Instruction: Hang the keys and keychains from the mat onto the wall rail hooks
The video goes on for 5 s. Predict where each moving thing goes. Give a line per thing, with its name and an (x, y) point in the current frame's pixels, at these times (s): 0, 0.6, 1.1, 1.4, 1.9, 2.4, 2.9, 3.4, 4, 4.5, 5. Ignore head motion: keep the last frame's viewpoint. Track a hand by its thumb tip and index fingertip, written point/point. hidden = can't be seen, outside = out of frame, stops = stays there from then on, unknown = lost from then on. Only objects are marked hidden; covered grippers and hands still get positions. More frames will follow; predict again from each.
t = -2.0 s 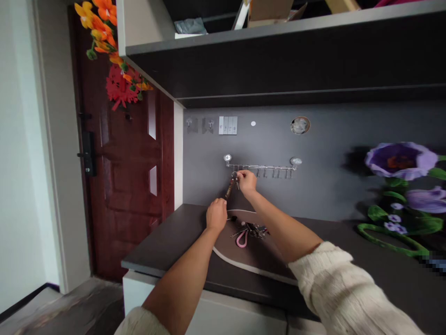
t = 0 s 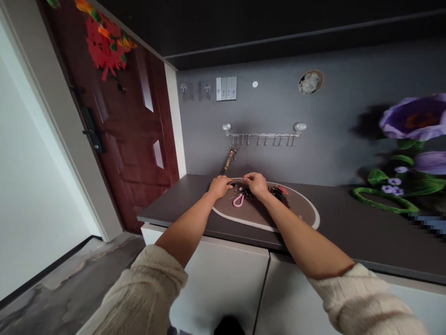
small black-headed key: (234, 186) (234, 186) (235, 181) (235, 181) (237, 179) (241, 176) (243, 164) (239, 148) stops
right hand: (246, 178)/(243, 179) (242, 184)/(239, 185) (239, 180)/(236, 178) (239, 179)/(234, 178) (239, 174)/(239, 175) (242, 171)/(241, 172) (244, 156)/(243, 157) (242, 142)/(240, 142) (242, 144)/(240, 143) (243, 147)/(241, 147) (247, 154)/(246, 154)

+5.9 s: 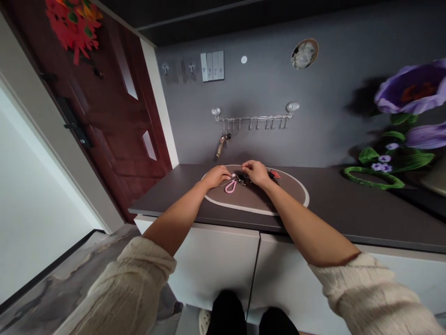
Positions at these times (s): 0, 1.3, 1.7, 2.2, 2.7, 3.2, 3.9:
keys with pink loop keychain: (231, 185) (232, 178) (233, 179) (233, 180) (235, 179) (239, 178) (238, 175)
left hand: (231, 178)/(233, 178) (226, 160)/(226, 165) (223, 158)/(223, 161) (224, 156)/(224, 159) (225, 156)/(225, 160) (225, 158)/(225, 161) (232, 162)/(233, 162)
right hand: (243, 169)/(241, 168) (244, 167)/(241, 168) (239, 164)/(238, 165) (230, 167)/(227, 168) (229, 170)/(230, 170) (237, 163)/(237, 163) (242, 157)/(244, 160)

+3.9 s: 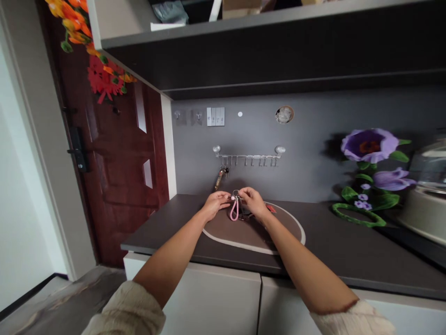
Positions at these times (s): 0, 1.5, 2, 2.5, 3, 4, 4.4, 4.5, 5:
keys with pink loop keychain: (235, 208) (232, 175) (228, 176) stops
left hand: (229, 195)/(230, 195) (225, 197)/(227, 200) (225, 197)/(227, 200) (225, 200)/(226, 199) (234, 205)/(237, 204) (234, 204)/(237, 206) (235, 200)/(237, 201) (235, 199)/(238, 200) (238, 198)/(240, 199)
right hand: (239, 191)/(240, 194) (236, 162)/(233, 162) (235, 166)/(234, 164) (242, 171)/(240, 169) (251, 200)/(248, 198) (249, 204)/(245, 203) (244, 204)/(242, 205) stops

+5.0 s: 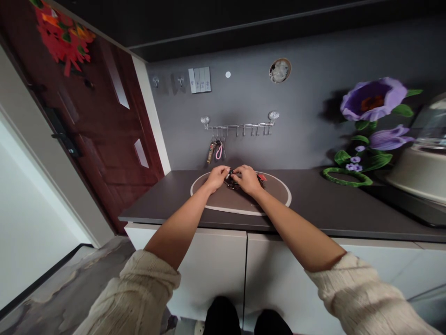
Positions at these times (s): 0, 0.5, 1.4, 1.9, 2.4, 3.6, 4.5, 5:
black-headed key on ring: (231, 174) (229, 174) (234, 170) (229, 145) (228, 139) (227, 143) stops
left hand: (230, 169)/(232, 170) (227, 169)/(230, 170) (225, 171)/(228, 174) (223, 171)/(225, 174) (222, 172)/(226, 174) (229, 178)/(230, 178) (232, 187)/(233, 187) (232, 179)/(232, 181)
right hand: (233, 175)/(233, 173) (235, 171)/(232, 172) (237, 163)/(235, 165) (234, 139)/(231, 140) (233, 134)/(230, 135) (240, 147)/(236, 146) (242, 174)/(238, 173) (240, 175)/(236, 174)

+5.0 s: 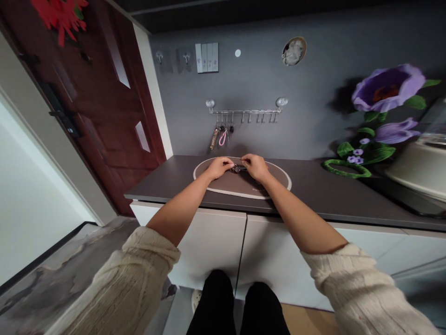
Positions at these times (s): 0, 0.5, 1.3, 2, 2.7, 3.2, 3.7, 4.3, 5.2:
bunch of silver keys: (237, 167) (234, 164) (237, 161) (243, 142) (243, 129) stops
right hand: (244, 161)/(239, 161) (236, 162)/(235, 163) (241, 158)/(240, 160) (247, 136)/(246, 138) (248, 123)/(247, 122) (245, 127)/(245, 127) (247, 129)/(246, 129) (248, 148)/(246, 145) (246, 164)/(242, 163)

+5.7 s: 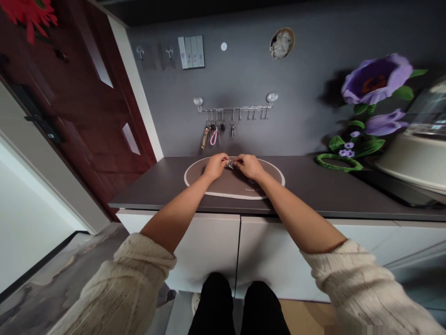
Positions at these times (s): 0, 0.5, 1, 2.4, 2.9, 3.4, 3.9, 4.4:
small silver keys on ring: (231, 164) (232, 161) (233, 160) (243, 125) (243, 129) stops
left hand: (228, 162)/(230, 161) (231, 159)/(231, 159) (230, 157)/(231, 158) (230, 160)/(231, 163) (230, 161)/(231, 163) (230, 160)/(231, 163) (231, 163)/(232, 164) (236, 169)/(239, 165)
right hand: (236, 163)/(233, 163) (234, 160)/(233, 162) (237, 158)/(236, 160) (247, 118)/(245, 118) (246, 122)/(244, 123) unknown

